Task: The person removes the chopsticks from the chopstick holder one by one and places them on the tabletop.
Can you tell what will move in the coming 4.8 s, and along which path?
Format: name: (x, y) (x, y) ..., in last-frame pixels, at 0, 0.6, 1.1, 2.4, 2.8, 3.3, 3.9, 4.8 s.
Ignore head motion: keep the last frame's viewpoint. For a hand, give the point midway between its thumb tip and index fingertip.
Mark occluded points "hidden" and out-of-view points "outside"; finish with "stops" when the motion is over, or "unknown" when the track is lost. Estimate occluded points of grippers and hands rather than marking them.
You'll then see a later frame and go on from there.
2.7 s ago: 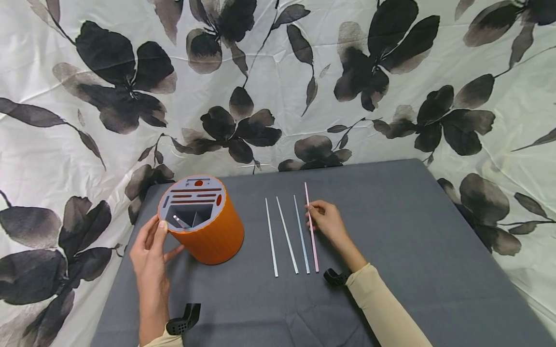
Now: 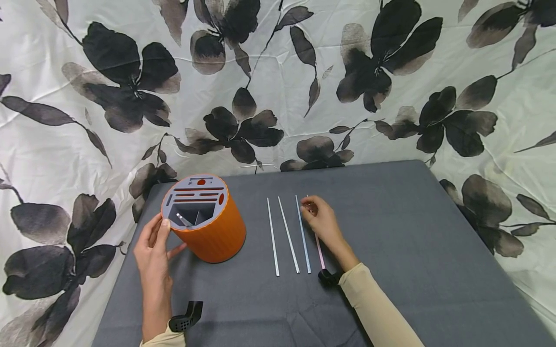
light blue chopstick: (184, 221) (184, 221) (184, 221) (184, 221) (183, 215) (192, 210) (209, 196) (264, 188)
right hand: (308, 206) (283, 205) (243, 213) (192, 224) (190, 220) (198, 213) (215, 192) (271, 171)

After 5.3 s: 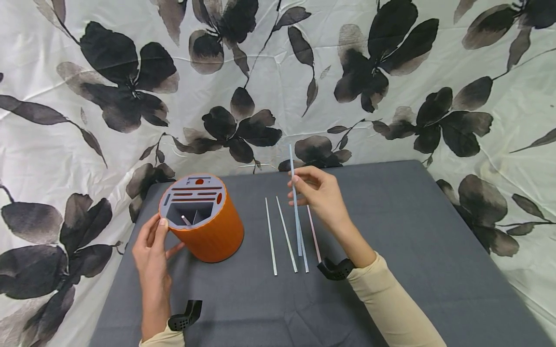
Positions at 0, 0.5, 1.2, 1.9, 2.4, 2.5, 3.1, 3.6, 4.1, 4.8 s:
light blue chopstick: (295, 200) (318, 218) (326, 227) (325, 231) stops
right hand: (297, 177) (320, 194) (328, 203) (328, 209) (328, 211) (328, 211) (329, 210) (329, 208) (309, 197) (264, 200)

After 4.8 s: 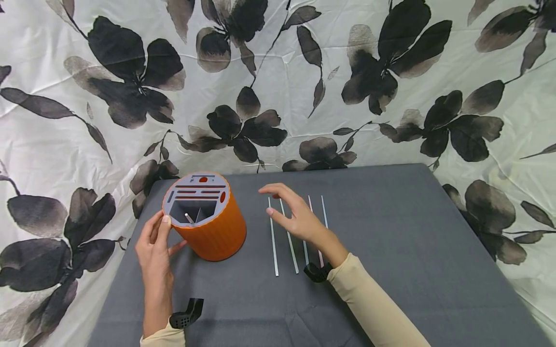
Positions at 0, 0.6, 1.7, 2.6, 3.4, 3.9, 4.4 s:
pink chopstick: (189, 219) (189, 219) (189, 219) (191, 214) (236, 180) (289, 170) (325, 182)
right hand: (269, 201) (224, 211) (198, 226) (197, 221) (245, 177) (302, 161) (336, 168)

